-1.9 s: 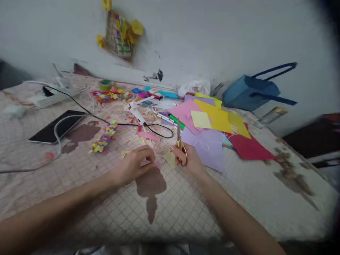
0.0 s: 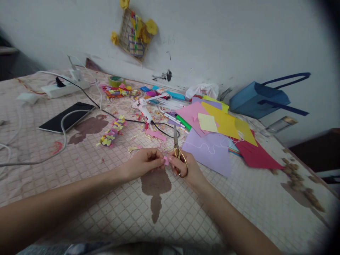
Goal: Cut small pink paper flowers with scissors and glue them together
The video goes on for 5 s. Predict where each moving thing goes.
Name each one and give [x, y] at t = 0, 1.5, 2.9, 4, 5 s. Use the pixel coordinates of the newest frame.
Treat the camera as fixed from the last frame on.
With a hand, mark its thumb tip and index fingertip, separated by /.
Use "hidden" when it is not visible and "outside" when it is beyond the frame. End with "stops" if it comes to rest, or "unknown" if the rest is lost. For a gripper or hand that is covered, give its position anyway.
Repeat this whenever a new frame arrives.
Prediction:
gold-handled scissors: [177, 151] [168, 160] stops
small pink paper piece: [167, 161] [156, 141] stops
left hand: [167, 161]/[164, 165] [157, 143]/[154, 144] stops
right hand: [169, 157]/[169, 162] [164, 162]/[164, 174] stops

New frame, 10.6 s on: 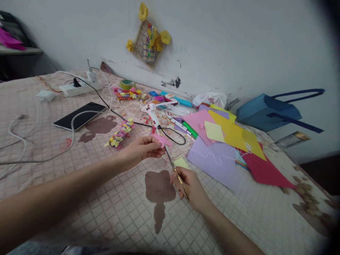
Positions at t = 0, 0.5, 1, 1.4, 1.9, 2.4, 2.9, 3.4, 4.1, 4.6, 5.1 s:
gold-handled scissors: [175, 169] [175, 169] [176, 170] [175, 170] [175, 170] [175, 170] [182, 161] stops
small pink paper piece: [162, 145] [163, 147] [163, 147] [162, 147] [163, 148] [162, 148] [168, 164] [170, 170] [170, 172] [170, 174] [169, 175]
left hand: [162, 144]/[161, 147] [164, 148]/[162, 151] [165, 147]/[162, 150] [163, 146]/[161, 148] [164, 148]/[161, 150] [164, 148]/[161, 150] [171, 163]/[168, 166] [171, 163]/[169, 172] [173, 172]/[168, 173] [174, 174]/[168, 174] [175, 176]/[168, 178]
right hand: [170, 172]/[173, 184] [170, 171]/[173, 184] [170, 171]/[173, 184] [170, 172]/[173, 185] [172, 171]/[173, 186] [170, 172]/[173, 185] [174, 167]/[174, 172] [173, 172]/[174, 175] [172, 173]/[173, 177] [172, 172]/[173, 176] [174, 169]/[176, 178]

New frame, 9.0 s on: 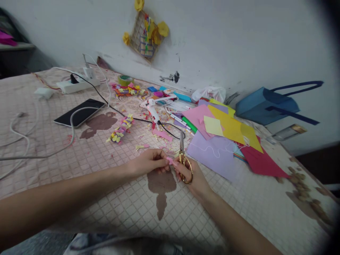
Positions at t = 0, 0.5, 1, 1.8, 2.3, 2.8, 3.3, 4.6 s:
gold-handled scissors: [182, 156] [181, 157] [180, 157] [179, 158] [179, 158] [179, 158] [180, 158] [177, 164]
small pink paper piece: [171, 161] [170, 162] [169, 162] [169, 163] [169, 163] [169, 163] [170, 163] [165, 150]
left hand: [173, 162]/[168, 165] [173, 161]/[169, 165] [173, 162]/[169, 165] [174, 162]/[168, 165] [174, 163]/[169, 166] [174, 163]/[168, 166] [174, 163]/[168, 165] [167, 148]/[164, 153]
right hand: [174, 162]/[174, 167] [172, 165]/[173, 169] [171, 166]/[171, 170] [171, 166]/[171, 170] [172, 165]/[172, 170] [171, 165]/[171, 170] [171, 166]/[172, 171] [171, 166]/[173, 175]

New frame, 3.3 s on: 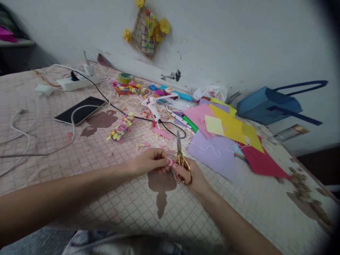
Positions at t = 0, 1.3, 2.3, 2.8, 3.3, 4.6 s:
gold-handled scissors: [180, 157] [178, 162] [182, 155] [184, 156] [177, 161] [175, 163]
small pink paper piece: [170, 162] [166, 148] [173, 161] [171, 163] [166, 148] [165, 144]
left hand: [174, 162]/[169, 164] [168, 147]/[165, 152] [174, 161]/[171, 162] [175, 164]/[170, 165] [168, 148]/[164, 151] [166, 145]/[165, 149]

